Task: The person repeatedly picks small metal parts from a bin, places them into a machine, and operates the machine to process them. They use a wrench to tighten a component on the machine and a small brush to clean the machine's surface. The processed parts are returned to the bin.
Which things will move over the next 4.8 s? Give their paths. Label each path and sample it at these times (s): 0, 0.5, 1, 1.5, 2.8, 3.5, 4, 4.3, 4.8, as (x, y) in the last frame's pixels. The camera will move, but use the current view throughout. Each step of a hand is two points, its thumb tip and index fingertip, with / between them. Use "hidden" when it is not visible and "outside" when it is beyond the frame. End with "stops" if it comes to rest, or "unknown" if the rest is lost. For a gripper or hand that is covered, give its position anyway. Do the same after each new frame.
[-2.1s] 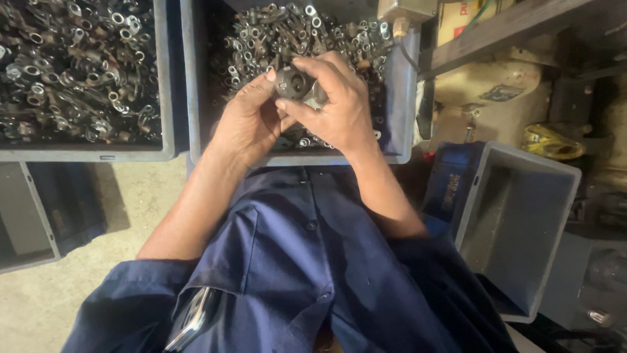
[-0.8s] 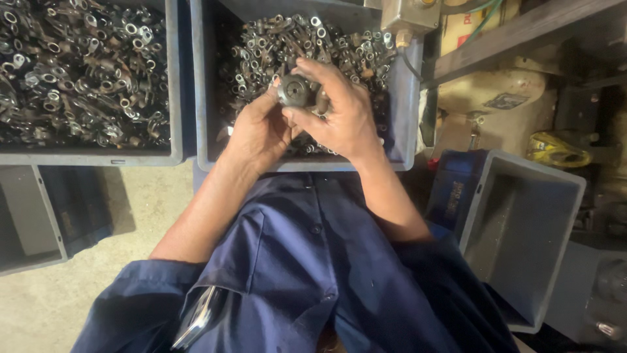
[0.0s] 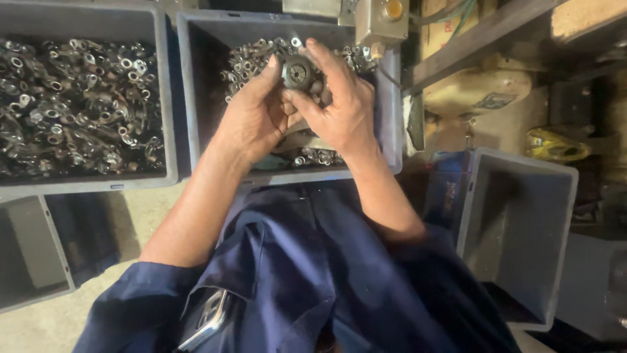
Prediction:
dark steel collet nut: (298, 74) (282, 126) (283, 149) (297, 126) (308, 149) (311, 161) (332, 152) (411, 127) (424, 167)
slotted steel collet: (298, 74) (284, 125) (286, 149) (299, 125) (310, 150) (311, 161) (335, 151) (344, 152) (327, 157)
left hand: (269, 67)/(303, 73) (254, 117)/(276, 110) (267, 150)/(272, 132) (279, 124)/(293, 117) (289, 126)/(312, 126) (291, 142)/(314, 147) (311, 134)/(330, 144) (327, 142)/(344, 149) (303, 147)/(317, 149)
right hand: (290, 98)/(313, 48) (272, 142)/(297, 88) (280, 168)/(309, 117) (288, 149)/(324, 97) (303, 170)/(318, 131) (299, 176)/(316, 147) (323, 169)/(341, 140) (447, 131)/(419, 109) (469, 162)/(413, 146)

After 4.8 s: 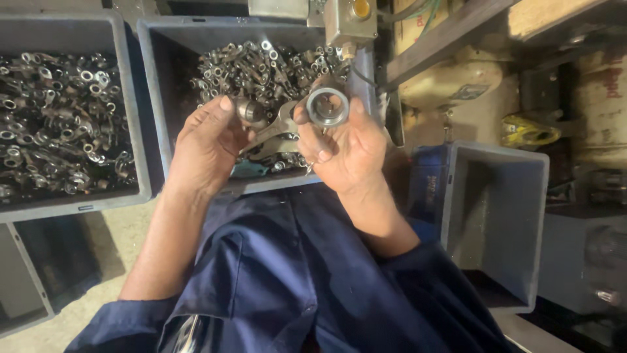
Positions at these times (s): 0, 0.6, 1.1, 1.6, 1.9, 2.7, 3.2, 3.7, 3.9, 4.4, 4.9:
dark steel collet nut: (327, 107) (318, 188) (343, 160) (323, 111) (273, 104) (241, 118) (254, 104) (262, 102) (258, 107) (256, 105) (256, 93)
slotted steel collet: (250, 111) (230, 121) (247, 148) (245, 82) (244, 102) (244, 118) (256, 104) (265, 101) (261, 108) (257, 107) (258, 94)
left hand: (224, 100)/(239, 103) (207, 107)/(227, 103) (227, 133)/(254, 122) (228, 58)/(251, 49) (223, 101)/(241, 92) (216, 97)/(242, 103) (232, 102)/(252, 97) (243, 107)/(253, 98) (241, 112)/(261, 100) (241, 114)/(242, 96) (217, 88)/(248, 80)
right hand: (363, 98)/(316, 88) (359, 179)/(299, 144) (373, 159)/(344, 119) (316, 138)/(334, 88) (266, 127)/(282, 79) (235, 142)/(235, 93) (248, 125)/(250, 81) (256, 124)/(269, 69) (252, 129)/(262, 74) (246, 127)/(256, 85) (249, 114)/(259, 72)

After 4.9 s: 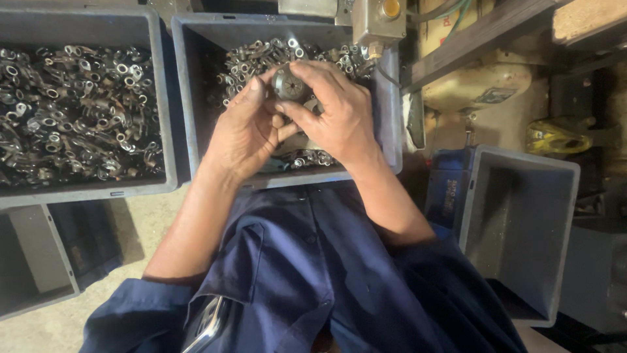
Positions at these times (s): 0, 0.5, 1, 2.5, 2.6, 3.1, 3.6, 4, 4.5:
dark steel collet nut: (290, 84) (275, 63) outside outside outside outside outside outside outside
slotted steel collet: (292, 85) (277, 65) outside outside outside outside outside outside outside
thin metal tool bit: hidden hidden (328, 188) (303, 11) (301, 9) outside hidden hidden hidden
left hand: (252, 80)/(282, 72) (253, 57)/(267, 44) outside outside outside outside outside outside outside
right hand: (282, 106)/(295, 64) (322, 105)/(346, 52) (329, 199)/(319, 188) (303, 27)/(302, 21) (300, 25)/(298, 21) outside outside outside outside

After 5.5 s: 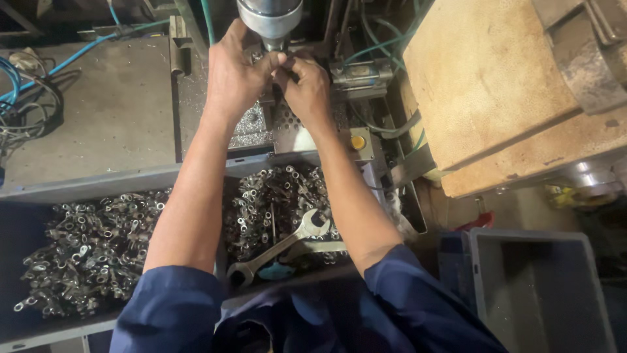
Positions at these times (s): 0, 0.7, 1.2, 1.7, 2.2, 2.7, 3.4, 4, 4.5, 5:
dark steel collet nut: hidden (272, 62) (274, 60) (274, 58) (275, 57) (273, 57) (277, 53) stops
left hand: (283, 57)/(261, 30) (294, 56)/(265, 45) (297, 58)/(273, 41) (296, 59)/(266, 44) (294, 62)/(271, 45) (295, 60)/(273, 47) (298, 57)/(267, 46) (303, 54)/(273, 40) (301, 55)/(272, 42) (254, 40)/(257, 26)
right hand: (276, 70)/(277, 61) (268, 59)/(278, 43) (267, 60)/(277, 51) (262, 62)/(276, 59) (263, 64)/(276, 48) (263, 65)/(275, 56) (270, 52)/(280, 48) (272, 52)/(282, 45) (274, 58)/(289, 38) (287, 52)/(312, 16)

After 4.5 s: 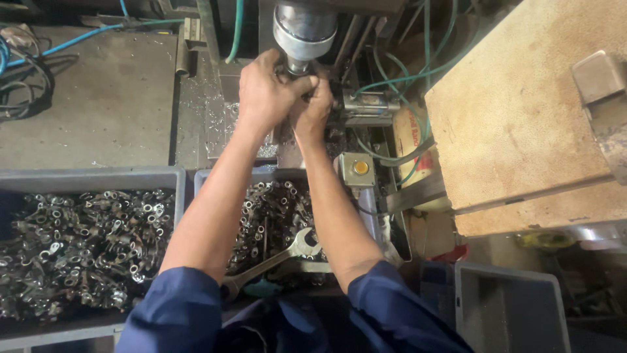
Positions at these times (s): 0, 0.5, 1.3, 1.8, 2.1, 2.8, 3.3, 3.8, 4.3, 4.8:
left hand: (314, 80)/(287, 63) (272, 60)/(274, 46) (240, 48)/(269, 35) (243, 60)/(266, 39) (246, 66)/(270, 39) (238, 64)/(265, 42) (241, 64)/(260, 40) (243, 65)/(267, 43) (303, 90)/(296, 79) (297, 79)/(294, 75)
right hand: (286, 78)/(302, 61) (301, 75)/(328, 46) (306, 69)/(334, 36) (298, 73)/(328, 37) (305, 70)/(330, 35) (307, 64)/(331, 35) (312, 67)/(327, 39) (307, 70)/(319, 41) (322, 83)/(318, 74) (306, 92)/(305, 87)

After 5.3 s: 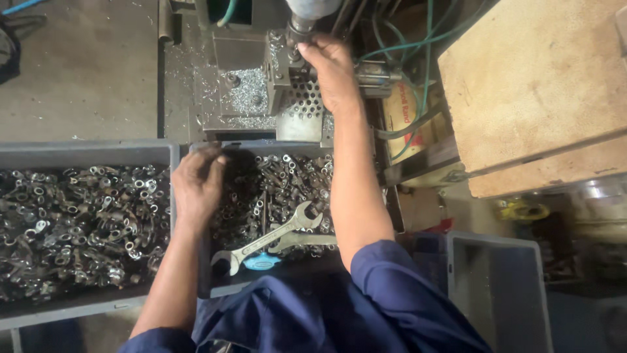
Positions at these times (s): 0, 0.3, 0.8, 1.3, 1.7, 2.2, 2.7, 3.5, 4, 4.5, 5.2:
dark steel collet nut: (299, 31) (302, 29) (299, 30) (296, 30) (296, 30) (308, 32) (310, 37) (299, 39) (294, 31) (286, 30) (287, 31)
left hand: (222, 155)/(218, 147) (217, 152)/(215, 145) (218, 154)/(215, 146) (217, 155)/(214, 146) (215, 155)/(212, 146) (230, 164)/(226, 155) (231, 165)/(229, 156) (225, 162)/(220, 154) (218, 155)/(215, 146) (232, 90)/(222, 74) (298, 43)/(292, 21)
right hand: (302, 46)/(296, 39) (301, 43)/(298, 38) (300, 46)/(299, 37) (297, 45)/(298, 39) (295, 46)/(295, 39) (308, 48)/(305, 37) (306, 52)/(306, 44) (299, 55)/(300, 45) (293, 43)/(291, 31) (286, 39)/(282, 28) (285, 33)/(282, 30)

